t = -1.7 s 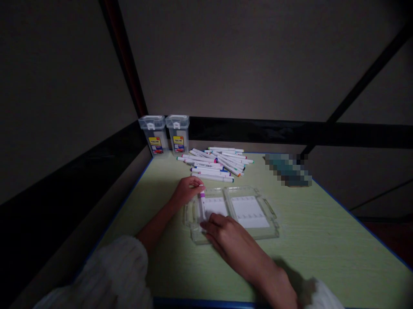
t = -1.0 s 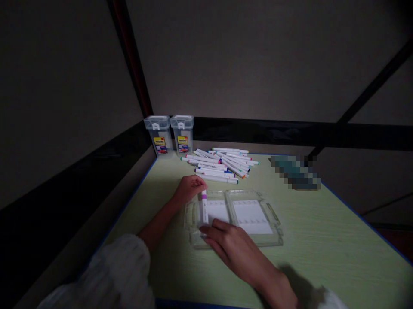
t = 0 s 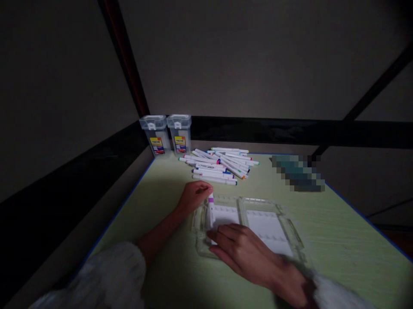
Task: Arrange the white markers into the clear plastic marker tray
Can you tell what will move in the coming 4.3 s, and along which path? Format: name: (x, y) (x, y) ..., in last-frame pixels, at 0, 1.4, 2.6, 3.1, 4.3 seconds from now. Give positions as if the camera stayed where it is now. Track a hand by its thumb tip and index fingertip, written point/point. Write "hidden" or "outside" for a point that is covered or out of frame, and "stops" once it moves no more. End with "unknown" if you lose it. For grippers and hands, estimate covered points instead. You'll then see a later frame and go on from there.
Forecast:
white marker with purple band: (212, 214) (210, 218) (210, 218) (210, 218) (209, 226)
left hand: (212, 190)/(213, 190) (210, 194)/(210, 193) (210, 195)/(210, 193) (209, 193)/(209, 195) (209, 198)/(208, 199)
right hand: (212, 250)/(208, 244) (217, 258)/(209, 240) (217, 258)/(206, 244) (217, 258)/(208, 245) (218, 261)/(209, 249)

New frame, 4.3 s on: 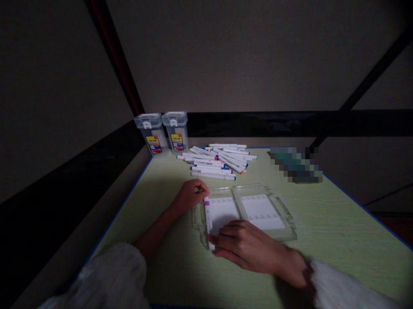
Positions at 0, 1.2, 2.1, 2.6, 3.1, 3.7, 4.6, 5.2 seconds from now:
left hand: (207, 194)/(207, 195) (207, 193)/(207, 194) (205, 187)/(205, 185) (191, 177)/(190, 169) (192, 180)/(190, 168) (192, 181)/(191, 169) (193, 177)/(190, 168) (198, 178)/(195, 171)
right hand: (217, 255)/(208, 244) (215, 254)/(207, 241) (215, 256)/(206, 236) (243, 179)/(241, 169) (241, 187)/(237, 179) (239, 189)/(237, 180) (241, 187)/(240, 168) (243, 185)/(241, 166)

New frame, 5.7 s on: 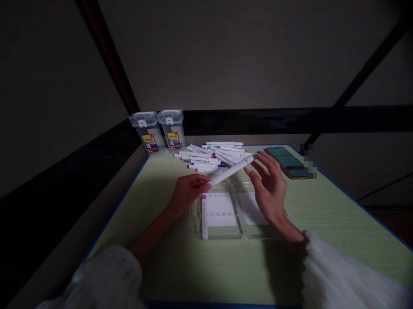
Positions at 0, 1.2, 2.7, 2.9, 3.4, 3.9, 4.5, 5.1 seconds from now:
white marker with dark tip: (231, 171) (229, 184) (213, 210) stops
left hand: (212, 186)/(210, 183) (223, 203)/(221, 200) (212, 187)/(208, 177) (212, 187)/(209, 186) (211, 188)/(210, 180) (212, 191)/(211, 179) stops
right hand: (251, 172)/(256, 157) (228, 187)/(224, 176) (210, 208)/(221, 208) (210, 210)/(221, 210) (209, 211)/(219, 211) (209, 212)/(218, 211) (208, 213)/(220, 216) (208, 214)/(219, 222)

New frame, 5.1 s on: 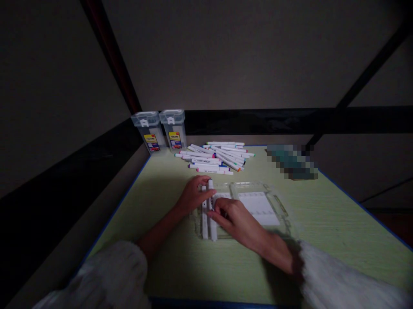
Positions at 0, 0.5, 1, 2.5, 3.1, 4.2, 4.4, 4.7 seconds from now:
white marker with dark tip: (212, 210) (211, 210) (210, 209) (214, 193) (235, 174) (278, 164) stops
left hand: (213, 192)/(210, 179) (213, 192)/(212, 180) (213, 191)/(212, 180) (196, 173)/(194, 173) (204, 177)/(204, 177) stops
right hand: (209, 213)/(219, 221) (205, 257)/(212, 227) (206, 245)/(212, 230) (230, 213)/(230, 213) (256, 182)/(253, 184) (284, 176)/(285, 179) stops

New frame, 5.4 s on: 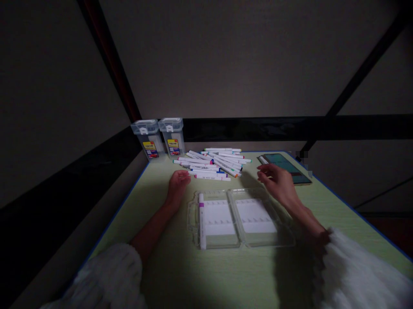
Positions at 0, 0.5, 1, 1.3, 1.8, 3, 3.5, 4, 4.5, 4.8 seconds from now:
white marker with pink end: (212, 178) (212, 178) (212, 177) (212, 177) (211, 175) (219, 177) (218, 182) (224, 189) (214, 216) (211, 224)
left hand: (192, 178)/(189, 173) (193, 186)/(190, 175) (195, 185)/(191, 174) (194, 184)/(191, 174) (196, 182)/(192, 178) (217, 199)/(207, 194) (217, 195)/(205, 194) (224, 204)/(217, 203) (202, 179)/(204, 180) (205, 186)/(205, 189)
right hand: (263, 172)/(261, 170) (236, 187)/(233, 183) (232, 189)/(231, 186) (233, 190)/(231, 184) (233, 190)/(231, 177) (231, 198)/(225, 178) (226, 208)/(213, 193) (227, 206)/(216, 196) (220, 256)/(210, 230) (215, 266)/(207, 240)

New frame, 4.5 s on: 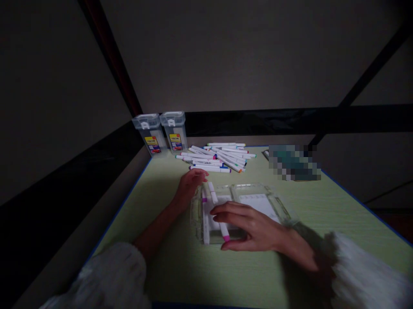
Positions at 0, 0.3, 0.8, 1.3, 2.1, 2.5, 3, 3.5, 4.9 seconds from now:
white marker with pink end: (218, 211) (215, 219) (214, 216) stops
left hand: (205, 174)/(207, 175) (208, 181)/(208, 184) (207, 183)/(209, 186) (208, 184)/(210, 186) (210, 196)/(210, 188) (212, 204)/(210, 189) (213, 207)/(210, 189) (213, 207)/(210, 188) (206, 184)/(199, 170)
right hand: (224, 251)/(213, 226) (219, 261)/(210, 236) (215, 254)/(209, 230) (216, 245)/(207, 230) (227, 252)/(209, 230) (226, 249)/(211, 233) (226, 248)/(212, 236) (225, 248)/(213, 238) (234, 197)/(228, 193)

